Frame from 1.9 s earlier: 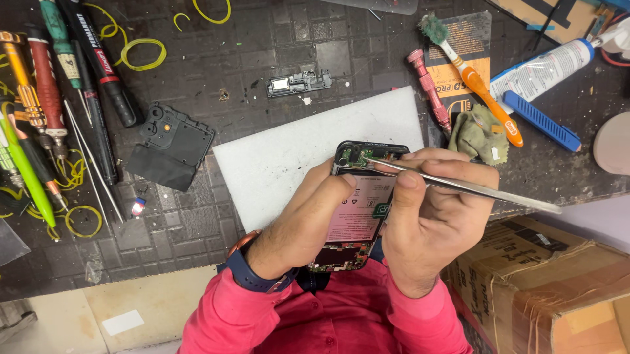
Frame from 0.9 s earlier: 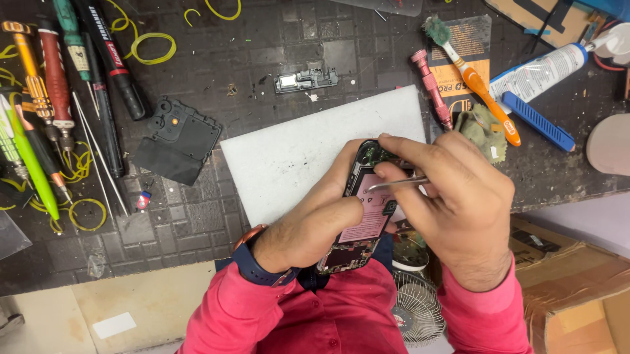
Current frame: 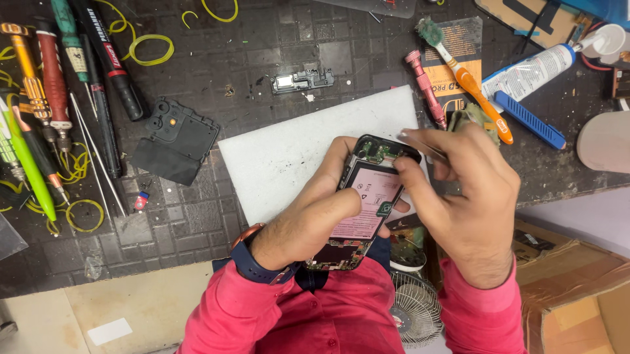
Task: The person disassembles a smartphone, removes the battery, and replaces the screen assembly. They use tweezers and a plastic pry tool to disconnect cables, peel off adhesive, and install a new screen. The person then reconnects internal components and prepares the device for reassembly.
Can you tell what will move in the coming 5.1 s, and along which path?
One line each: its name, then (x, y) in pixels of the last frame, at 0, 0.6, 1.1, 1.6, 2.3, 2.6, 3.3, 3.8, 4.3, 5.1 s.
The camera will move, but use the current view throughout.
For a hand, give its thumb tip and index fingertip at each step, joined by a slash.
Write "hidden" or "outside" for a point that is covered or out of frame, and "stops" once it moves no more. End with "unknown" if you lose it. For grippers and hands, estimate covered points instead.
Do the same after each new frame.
metal tweezers: (433, 154) (433, 159) (433, 162) (479, 140) (409, 191) (394, 199) (386, 176) (393, 178) (458, 120) (373, 136)
small green circuit board: (382, 151) (383, 155) (417, 161) (440, 117) (456, 99) stops
left hand: (355, 195)/(382, 155) (357, 199)/(384, 159) (357, 203)/(388, 157) (357, 197)/(389, 156) (365, 208)/(387, 164) (371, 204)/(387, 164) (360, 162)/(399, 151) (377, 178)/(399, 169) (370, 171)/(406, 171) (369, 167)/(404, 162)
right hand: (405, 164)/(417, 137) (404, 161)/(411, 143) (410, 165)/(425, 154) (449, 129)/(466, 116) (384, 166)/(395, 152) (381, 172)/(387, 153) (384, 170)/(396, 155) (388, 166)/(399, 154) (463, 150)/(468, 124) (483, 152)/(488, 141)

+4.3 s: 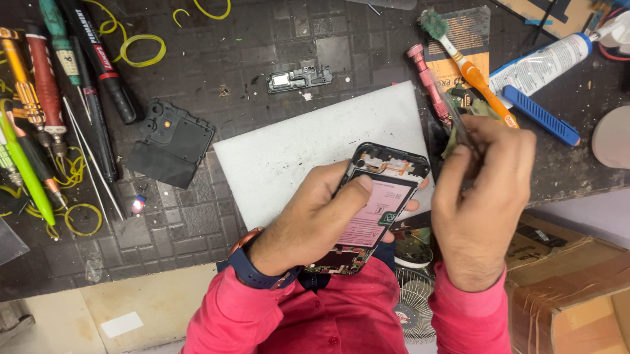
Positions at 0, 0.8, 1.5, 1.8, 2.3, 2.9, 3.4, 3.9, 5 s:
metal tweezers: (460, 123) (367, 140) stops
small green circuit board: (461, 97) (461, 97) (481, 104) (490, 107) (449, 134) (392, 171) (385, 169) (387, 169) (379, 165)
olive green cloth: (472, 116) (472, 134) (490, 132) (492, 133) (478, 133) stops
left hand: (368, 175)/(406, 174) (366, 171)/(404, 166) (375, 184)/(411, 181) (373, 183)/(409, 183) (373, 186)/(410, 180) (377, 189)/(404, 192) (378, 185)/(403, 193) (378, 184)/(404, 194) (368, 167)/(372, 207)
right hand: (465, 153)/(471, 126) (487, 154)/(493, 143) (484, 134)/(495, 128) (492, 132)/(503, 111) (475, 159)/(512, 154) (407, 167)/(421, 158) (403, 171)/(416, 159) (401, 168)/(416, 160) (390, 173)/(402, 162)

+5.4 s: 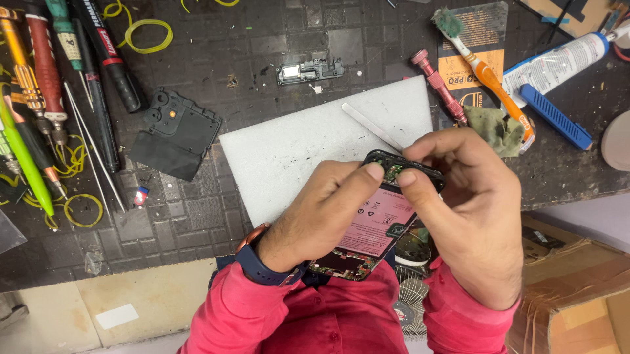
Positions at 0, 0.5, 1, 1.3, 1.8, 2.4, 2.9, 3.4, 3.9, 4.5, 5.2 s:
opened smartphone: (376, 216) (377, 219) (372, 213) (373, 216) (372, 212) (367, 210) (366, 209) (362, 209) (366, 207) (367, 227) (302, 227)
small green circuit board: (396, 172) (392, 169) (397, 169) (399, 173) (395, 166) (388, 165) (382, 165) (381, 172) (447, 128) (438, 116) (438, 116)
left hand: (378, 165)/(367, 206) (375, 157)/(374, 200) (374, 160)/(397, 182) (378, 167)/(392, 196) (376, 164)/(405, 178) (369, 162)/(411, 157) (354, 173)/(405, 150) (352, 171)/(400, 147) (357, 190)/(386, 153) (353, 189)/(383, 160) (218, 311)/(306, 101)
right hand: (403, 176)/(413, 153) (397, 170)/(412, 154) (391, 210)/(399, 157) (390, 189)/(401, 152) (392, 172)/(414, 156) (392, 172)/(403, 160) (386, 177)/(397, 156) (387, 182)/(405, 177) (459, 165)/(475, 146) (395, 201)/(404, 160) (370, 278)/(416, 203)

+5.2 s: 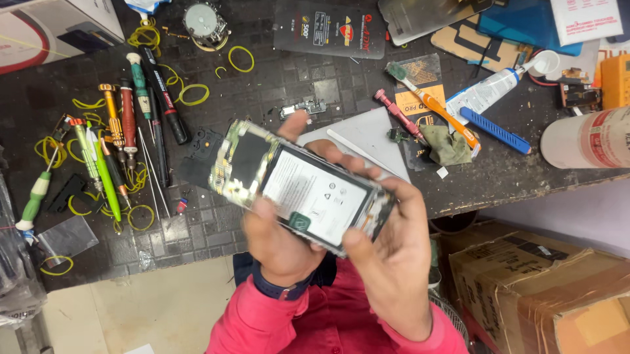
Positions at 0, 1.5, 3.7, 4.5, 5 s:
opened smartphone: (303, 188) (314, 129) (317, 127) (314, 137) (315, 149)
silver-backed screen with orange flex cable: (428, 15) (428, 15) (399, 11) (379, 119) (385, 141)
left hand: (257, 198)/(302, 114) (258, 80)/(352, 93) (293, 90)/(346, 94) (321, 123)/(359, 91) (330, 133)/(349, 106)
right hand: (354, 229)/(383, 180) (361, 194)/(362, 175) (479, 8)/(471, 7) (474, 156)/(533, 81) (444, 179)/(452, 163)

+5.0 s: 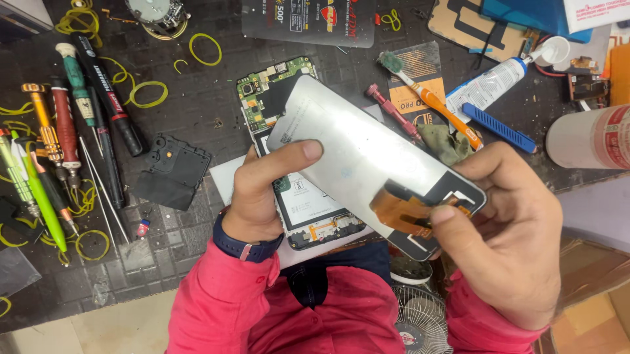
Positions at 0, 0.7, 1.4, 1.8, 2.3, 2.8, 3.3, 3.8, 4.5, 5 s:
opened smartphone: (293, 172) (286, 170) (283, 142) (281, 142) (282, 144) (282, 142) (287, 148) (283, 149) (274, 143) (267, 136)
silver-backed screen with orange flex cable: (374, 165) (357, 172) (343, 186) (342, 187) (343, 193) (344, 193) (425, 87) (450, 6) (419, 11) (419, 11)
left hand: (309, 154)/(330, 120) (309, 138)/(331, 119) (317, 143)/(340, 124) (315, 144)/(339, 126) (319, 147)/(343, 137) (320, 146)/(342, 137) (282, 127)/(336, 112) (255, 129)/(318, 102) (228, 103)/(305, 79) (190, 102)/(297, 77)
right hand: (442, 206)/(452, 186) (400, 251)/(416, 190) (389, 227)/(391, 182) (386, 228)/(382, 185) (380, 238)/(355, 182) (379, 237)/(349, 177) (498, 122)/(477, 95) (503, 13)/(486, 4) (346, 152)/(354, 146) (334, 175)/(331, 166)

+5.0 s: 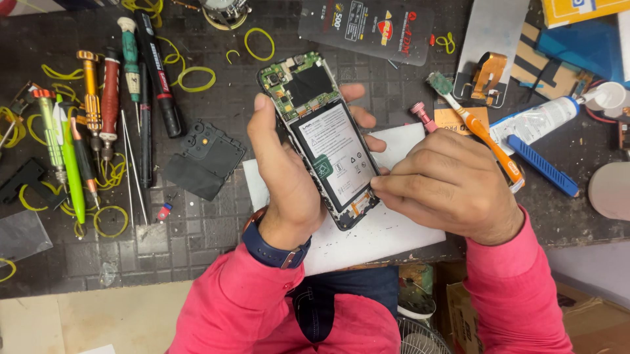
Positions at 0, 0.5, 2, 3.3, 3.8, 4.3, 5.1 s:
opened smartphone: (321, 141) (325, 137) (306, 81) (293, 121) (328, 133) (336, 142) (332, 126)
black screen with Meetoo printed film: hidden hidden (363, 94) (334, 139) (354, 156) (358, 152) (378, 143)
left hand: (256, 96)/(358, 88) (265, 95)/(364, 89) (332, 108)/(332, 84) (257, 99)/(363, 88) (291, 102)/(401, 121) (291, 96)/(401, 100) (328, 119)/(361, 108)
right hand: (378, 189)/(381, 180) (379, 188)/(386, 186) (391, 188)/(409, 101) (410, 169)/(427, 95) (351, 74)/(346, 49) (368, 55)/(386, 45) (401, 40)/(400, 65)

